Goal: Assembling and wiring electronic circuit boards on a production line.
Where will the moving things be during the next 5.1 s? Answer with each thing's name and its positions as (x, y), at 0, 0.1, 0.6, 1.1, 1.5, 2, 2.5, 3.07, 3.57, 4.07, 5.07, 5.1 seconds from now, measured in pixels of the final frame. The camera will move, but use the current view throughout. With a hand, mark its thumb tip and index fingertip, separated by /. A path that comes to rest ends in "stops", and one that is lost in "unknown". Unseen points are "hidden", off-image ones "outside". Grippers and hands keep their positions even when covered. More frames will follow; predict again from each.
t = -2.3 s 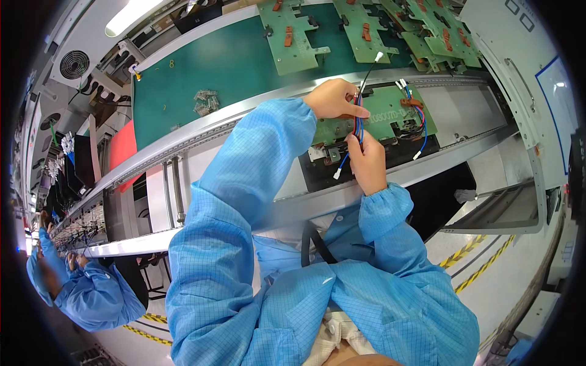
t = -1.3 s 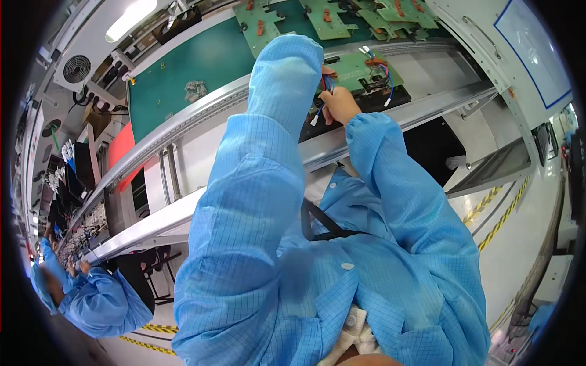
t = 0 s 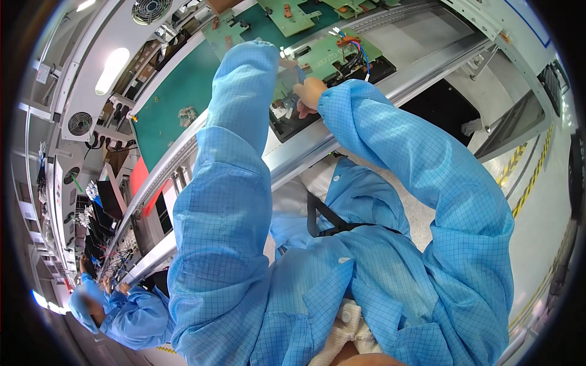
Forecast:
bundle of colored wires with white terminals: (300, 77) (308, 76) (307, 76) (307, 77) (313, 72) (317, 76) (321, 82) (325, 75) (332, 72) (328, 70) (315, 67) (315, 67)
left hand: (293, 65)/(266, 72) (305, 66)/(278, 71) (298, 63)/(291, 50) (304, 64)/(296, 63) (316, 63)/(307, 61) (286, 52)/(287, 46) (309, 54)/(309, 48) (263, 73)/(269, 66) (218, 129)/(227, 126) (228, 131)/(238, 129) (224, 135)/(234, 134) (224, 135)/(233, 134)
right hand: (294, 87)/(298, 101) (300, 86)/(303, 98) (300, 84)/(301, 96) (300, 85)/(303, 101) (306, 84)/(308, 99) (344, 110)/(334, 105) (349, 112)/(337, 111) (332, 106)/(325, 117) (350, 94)/(343, 104) (351, 91)/(354, 101) (412, 60)/(407, 71) (411, 60)/(406, 72)

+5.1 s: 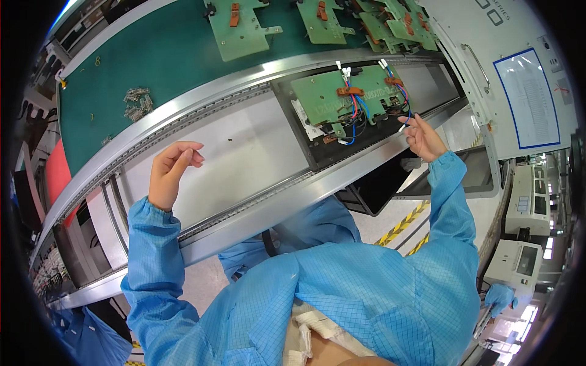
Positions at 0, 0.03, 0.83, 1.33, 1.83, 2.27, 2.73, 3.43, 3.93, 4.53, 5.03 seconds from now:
black pallet with green cover plate: (348, 112) (348, 112) (348, 112) (348, 112) (361, 104) (346, 111) (346, 111) hidden hidden hidden hidden
left hand: (189, 150)/(200, 148) (189, 150)/(200, 148) (186, 152)/(197, 149) (229, 172)/(233, 149) (307, 183)/(281, 138) (331, 153)/(320, 134) (211, 182)/(201, 165) (87, 241)/(77, 254) (87, 252)/(78, 252) (87, 255)/(79, 254) (89, 257)/(82, 255)
right hand: (417, 113)/(406, 120) (416, 113)/(405, 120) (409, 108)/(398, 112) (417, 123)/(412, 117) (331, 196)/(326, 193) (291, 130)/(281, 124) (321, 100)/(320, 100) (271, 108)/(271, 110) (77, 224)/(82, 228) (72, 232)/(81, 239) (76, 228)/(85, 234)

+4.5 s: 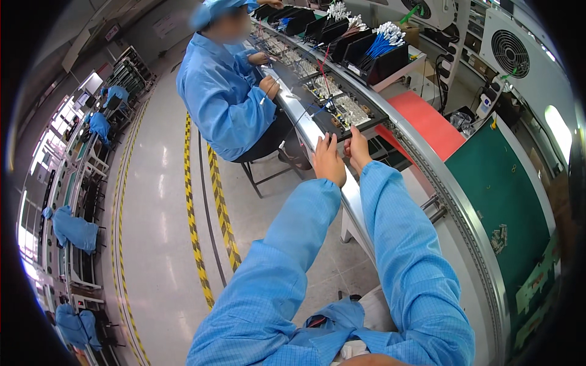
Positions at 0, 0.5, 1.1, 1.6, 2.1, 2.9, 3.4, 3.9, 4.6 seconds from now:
black pallet with two white circuit boards: (337, 106) (342, 112) (373, 152) (416, 221) (445, 270) (451, 287) (464, 307) stops
left hand: (336, 152)/(334, 136) (333, 153)/(333, 140) (355, 307)/(367, 295) (314, 275)/(321, 271) (377, 296)/(385, 291) (350, 238)/(356, 231) (319, 277)/(323, 271) (434, 328)/(448, 327) (423, 321)/(436, 322)
right hand: (353, 126)/(348, 139) (360, 135)/(354, 148) (395, 183)/(390, 195) (433, 254)/(423, 266) (452, 307)/(441, 316) (456, 317)/(444, 326) (447, 328)/(457, 319) (436, 333)/(445, 328) (457, 338)/(460, 332)

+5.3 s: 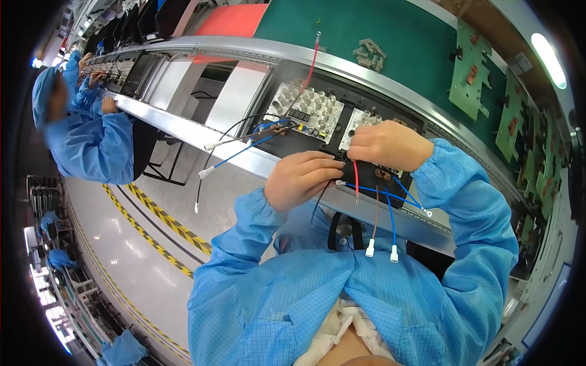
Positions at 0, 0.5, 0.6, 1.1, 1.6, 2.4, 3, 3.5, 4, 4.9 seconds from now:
left hand: (330, 182)/(338, 172) (332, 185)/(341, 180) (332, 186)/(343, 179) (286, 198)/(294, 192) (245, 153)/(246, 138) (279, 120)/(276, 107) (274, 128)/(274, 109) (275, 121)/(276, 109) (270, 122)/(271, 108) (249, 138)/(251, 135)
right hand: (364, 158)/(361, 154) (363, 163)/(365, 160) (363, 163)/(364, 160) (362, 114)/(348, 114) (288, 100)/(289, 96) (274, 122)/(276, 115) (278, 112)/(280, 106) (283, 112)/(292, 103) (285, 116)/(285, 112) (274, 121)/(276, 116)

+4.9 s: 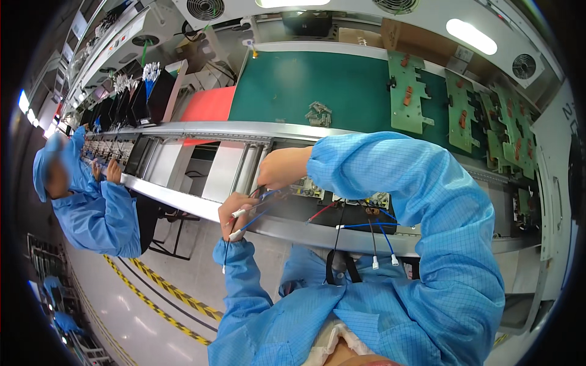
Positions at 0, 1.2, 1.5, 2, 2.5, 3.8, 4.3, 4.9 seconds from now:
left hand: (252, 204)/(254, 201) (255, 222)/(249, 216) (239, 250)/(269, 244) (265, 239)/(257, 217) (304, 214)/(300, 205) (299, 217)/(300, 200) (297, 217)/(301, 204) (296, 221)/(300, 214)
right hand: (270, 186)/(272, 181) (305, 200)/(285, 190) (301, 199)/(286, 191) (317, 198)/(311, 198) (339, 197)/(329, 199) (392, 105)/(380, 98) (424, 76)/(412, 60) (418, 69)/(409, 56)

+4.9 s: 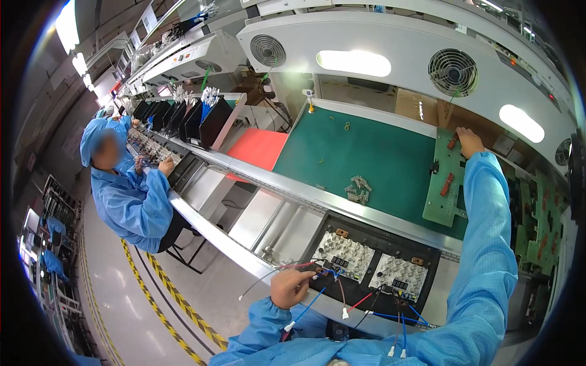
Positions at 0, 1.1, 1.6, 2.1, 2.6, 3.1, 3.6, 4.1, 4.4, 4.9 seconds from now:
green cover plate with brown clips: (449, 178) hidden hidden (386, 224) (381, 245) (380, 256) (381, 258) stops
left hand: (306, 279)/(312, 274) (206, 297)/(211, 283) (269, 104)/(280, 91) (334, 168)/(329, 172) (335, 197)/(327, 199) (337, 213)/(330, 212) (337, 216)/(334, 209) (337, 223)/(335, 215) stops

